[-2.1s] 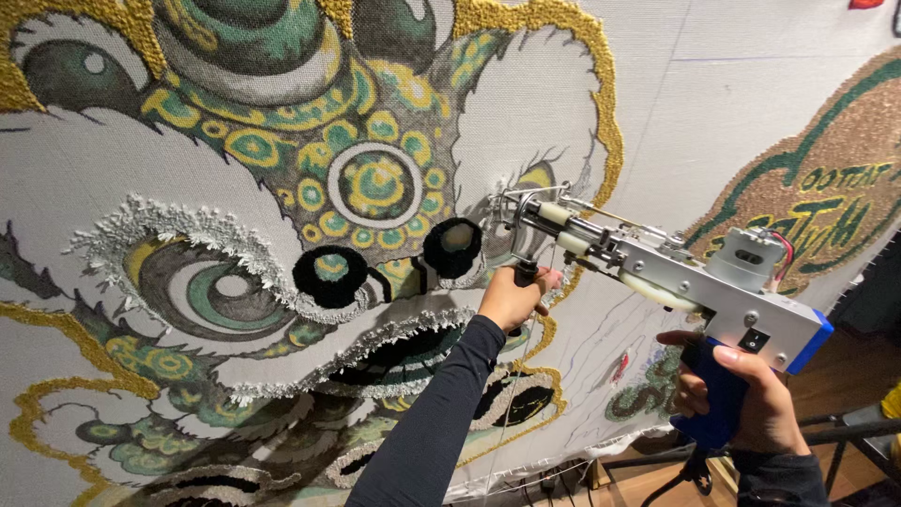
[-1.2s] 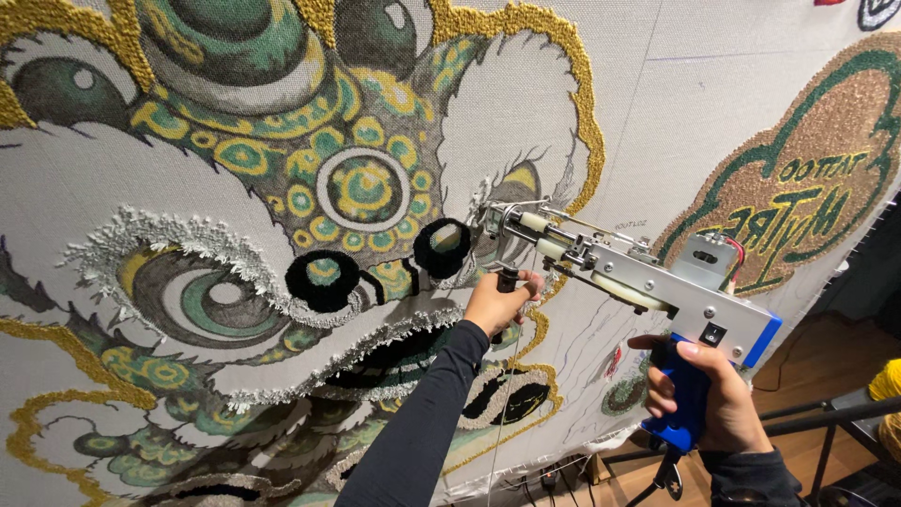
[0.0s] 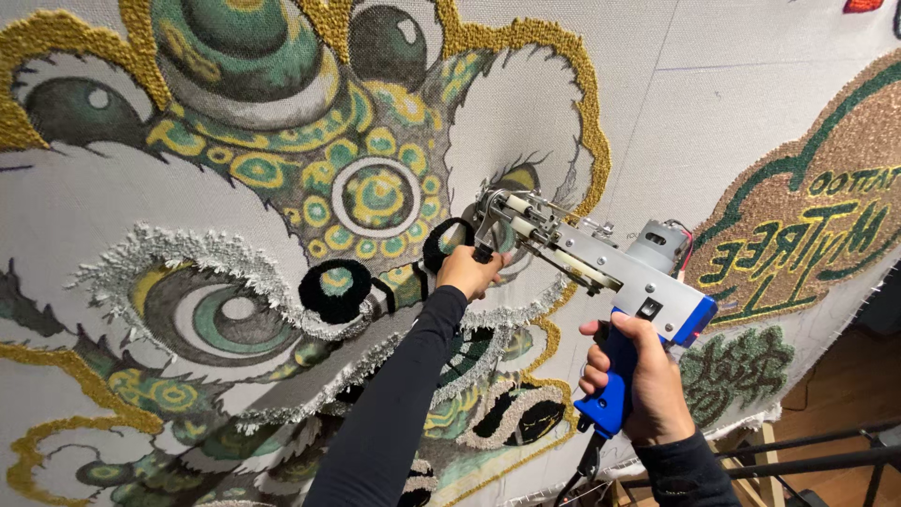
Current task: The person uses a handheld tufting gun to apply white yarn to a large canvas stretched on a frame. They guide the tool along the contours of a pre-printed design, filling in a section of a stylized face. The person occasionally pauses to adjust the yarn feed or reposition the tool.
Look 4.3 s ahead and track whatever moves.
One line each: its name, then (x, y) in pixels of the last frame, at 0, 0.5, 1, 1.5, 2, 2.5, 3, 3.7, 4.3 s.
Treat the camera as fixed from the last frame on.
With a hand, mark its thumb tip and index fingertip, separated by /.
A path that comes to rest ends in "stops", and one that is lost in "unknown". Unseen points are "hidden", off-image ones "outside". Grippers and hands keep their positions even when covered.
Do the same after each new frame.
silver and blue tufting gun: (608, 265) (613, 263) (613, 250) (635, 247) (714, 266) (684, 292) (669, 284) (614, 270) (620, 260)
left hand: (506, 255)/(494, 274) (514, 249)/(504, 259) (512, 240)/(508, 244) (535, 243)/(529, 233) (578, 270)/(571, 275) (562, 298)/(561, 300) (555, 294)/(547, 296) (517, 260)/(509, 264) (529, 249)/(521, 251)
right hand: (622, 316)/(587, 332) (618, 321)/(597, 329) (616, 311)/(609, 323) (656, 312)/(622, 305) (770, 350)/(697, 334) (729, 360)/(666, 355) (709, 347)/(656, 347) (623, 326)/(601, 343) (632, 320)/(611, 329)

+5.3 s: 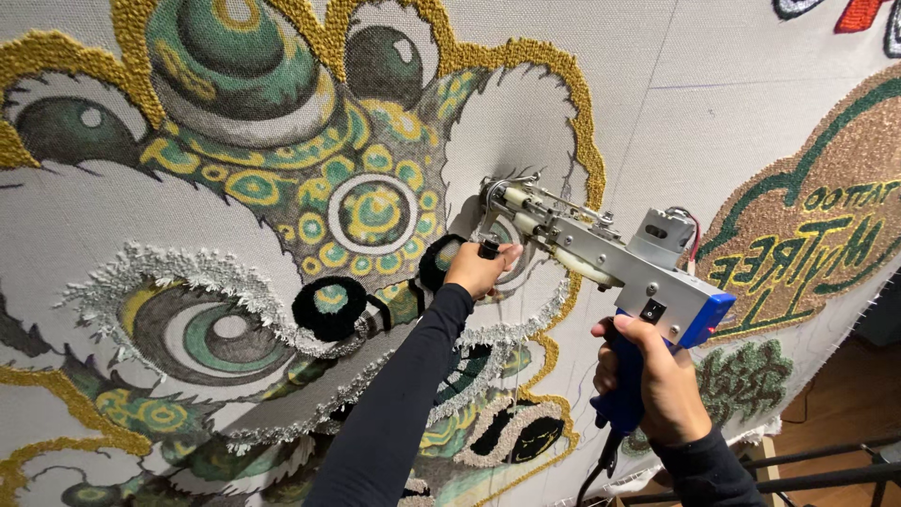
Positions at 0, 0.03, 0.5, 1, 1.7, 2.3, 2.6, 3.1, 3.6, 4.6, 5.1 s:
silver and blue tufting gun: (617, 263) (616, 263) (629, 249) (683, 264) (667, 306) (640, 291) (602, 278) (592, 274) (594, 270) (697, 300) (678, 304)
left hand: (516, 250)/(514, 248) (515, 251)/(512, 250) (528, 235)/(518, 245) (557, 253)/(564, 256) (549, 308)/(544, 311) (535, 299)/(529, 305) (514, 281)/(508, 284) (507, 266)/(503, 274) (514, 257)/(509, 272) (553, 296)/(558, 298) (554, 303)/(543, 305)
right hand: (623, 321)/(599, 337) (623, 320)/(600, 337) (642, 308)/(613, 325) (716, 331)/(666, 327) (713, 378)/(658, 370) (676, 355)/(639, 362) (610, 340)/(607, 350) (598, 332)/(587, 349) (600, 330)/(602, 341) (740, 376)/(675, 360) (717, 376)/(656, 366)

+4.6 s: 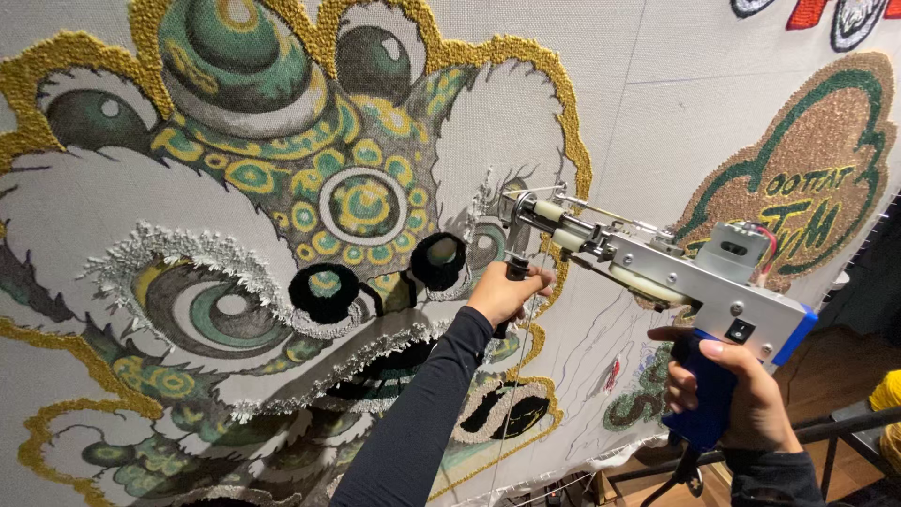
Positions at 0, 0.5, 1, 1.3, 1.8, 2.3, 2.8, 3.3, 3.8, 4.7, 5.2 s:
silver and blue tufting gun: (673, 279) (656, 284) (641, 280) (600, 268) (583, 260) (597, 253) (678, 267) (570, 286) (504, 334) (512, 342) (514, 344)
left hand: (541, 280)/(546, 281) (542, 286)/(533, 290) (531, 282)/(523, 286) (514, 263)/(508, 266) (503, 239)/(501, 255) (512, 235)/(510, 240) (553, 267)/(563, 267) (482, 313)/(490, 308) (438, 357)/(440, 352) (445, 361)/(449, 362) (446, 364)/(451, 364)
right hand: (709, 347)/(652, 336) (688, 347)/(635, 341) (667, 342)/(620, 335) (608, 326)/(602, 334) (584, 315)/(579, 328) (600, 307)/(586, 310) (733, 322)/(668, 321) (680, 263)/(649, 249) (469, 259)/(493, 197) (473, 279)/(482, 225) (512, 259)/(516, 235)

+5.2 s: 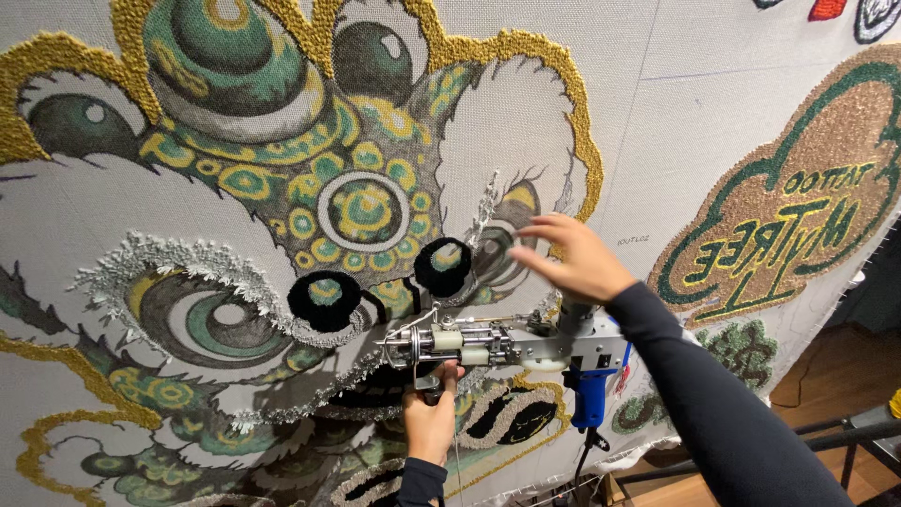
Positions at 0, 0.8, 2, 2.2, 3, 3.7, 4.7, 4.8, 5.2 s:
silver and blue tufting gun: (521, 346) (628, 330) (433, 420) (477, 414) (611, 347) (685, 295) (649, 289) (649, 290) (657, 291)
white yarn strand: (458, 458) outside (716, 215) (749, 160) (516, 424) stops
left hand: (451, 367)/(455, 366) (524, 365)/(536, 364) (347, 467)/(352, 467) (387, 456)/(394, 456) (514, 386)/(514, 381) (558, 297)/(552, 295) (540, 291)/(533, 290) stops
right hand: (519, 259)/(523, 233) (544, 491)/(528, 451) unknown

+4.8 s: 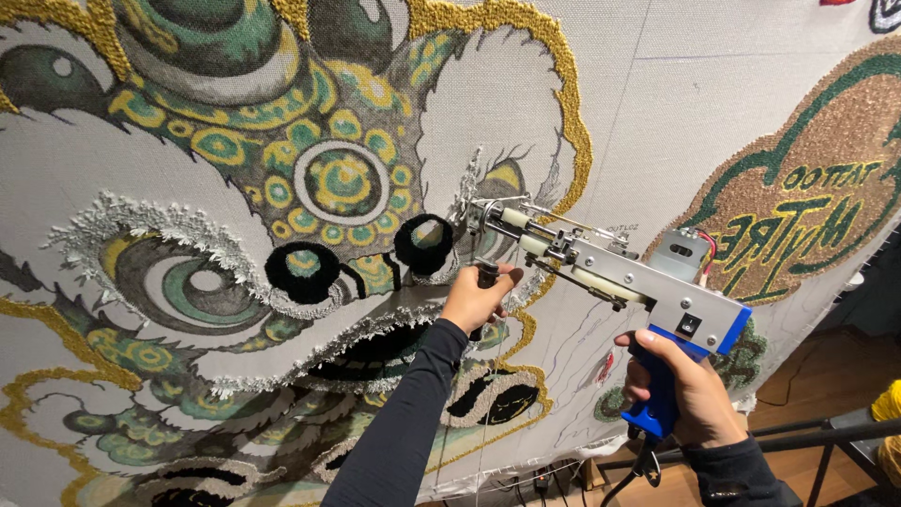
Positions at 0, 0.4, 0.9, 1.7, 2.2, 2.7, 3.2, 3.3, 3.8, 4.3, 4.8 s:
silver and blue tufting gun: (628, 277) (635, 278) (623, 272) (544, 261) (555, 253) (554, 245) (592, 254) (613, 258) (663, 288) (675, 300) (661, 302)
left hand: (517, 275)/(513, 274) (518, 274)/(514, 274) (514, 270)/(509, 270) (451, 251)/(442, 249) (448, 243)/(432, 236) (448, 236)/(436, 233) (490, 248)/(476, 246) (508, 254)/(500, 247) (533, 272)/(526, 276) (493, 248)/(464, 197) (493, 250)/(473, 201)
right hand: (645, 336)/(620, 343) (649, 336)/(625, 344) (637, 329)/(615, 337) (542, 321)/(550, 320) (538, 310)/(545, 322) (538, 304)/(544, 315) (590, 315)/(583, 316) (618, 319)/(596, 315) (674, 355)/(633, 342) (684, 370)/(645, 355) (672, 371)/(633, 357)

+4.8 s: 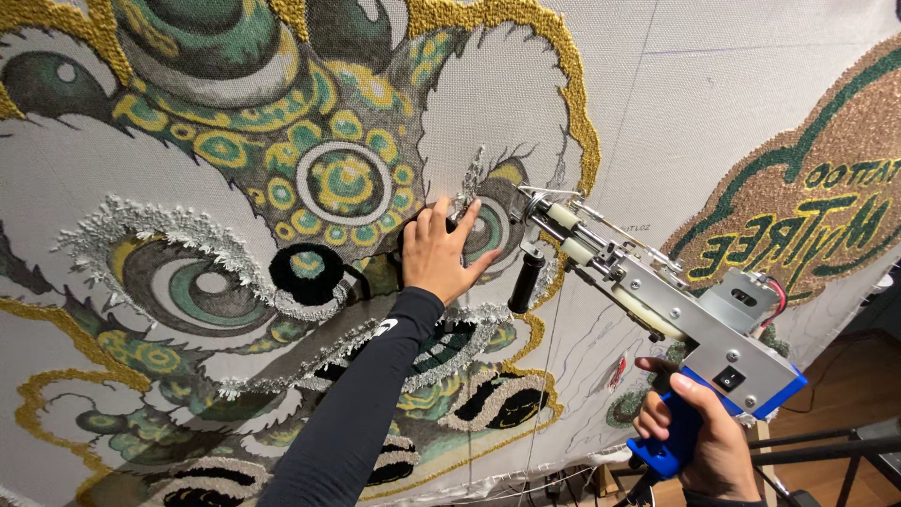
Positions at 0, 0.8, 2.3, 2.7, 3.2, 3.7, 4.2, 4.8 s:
silver and blue tufting gun: (670, 307) (663, 311) (655, 306) (660, 294) (664, 279) (658, 276) (651, 272) (608, 254)
left hand: (496, 251)/(476, 202) (490, 256)/(480, 203) (477, 215)/(470, 224) (545, 277)/(538, 264) (540, 282)/(536, 287) (529, 285)/(532, 290) (535, 277)/(523, 286) (513, 250)/(500, 259)
right hand: (680, 380)/(640, 364) (673, 384)/(638, 374) (667, 380)/(629, 368) (676, 367)/(631, 357) (683, 350)/(642, 348) (674, 348)/(636, 347) (666, 343)/(635, 347) (601, 324)/(611, 331)

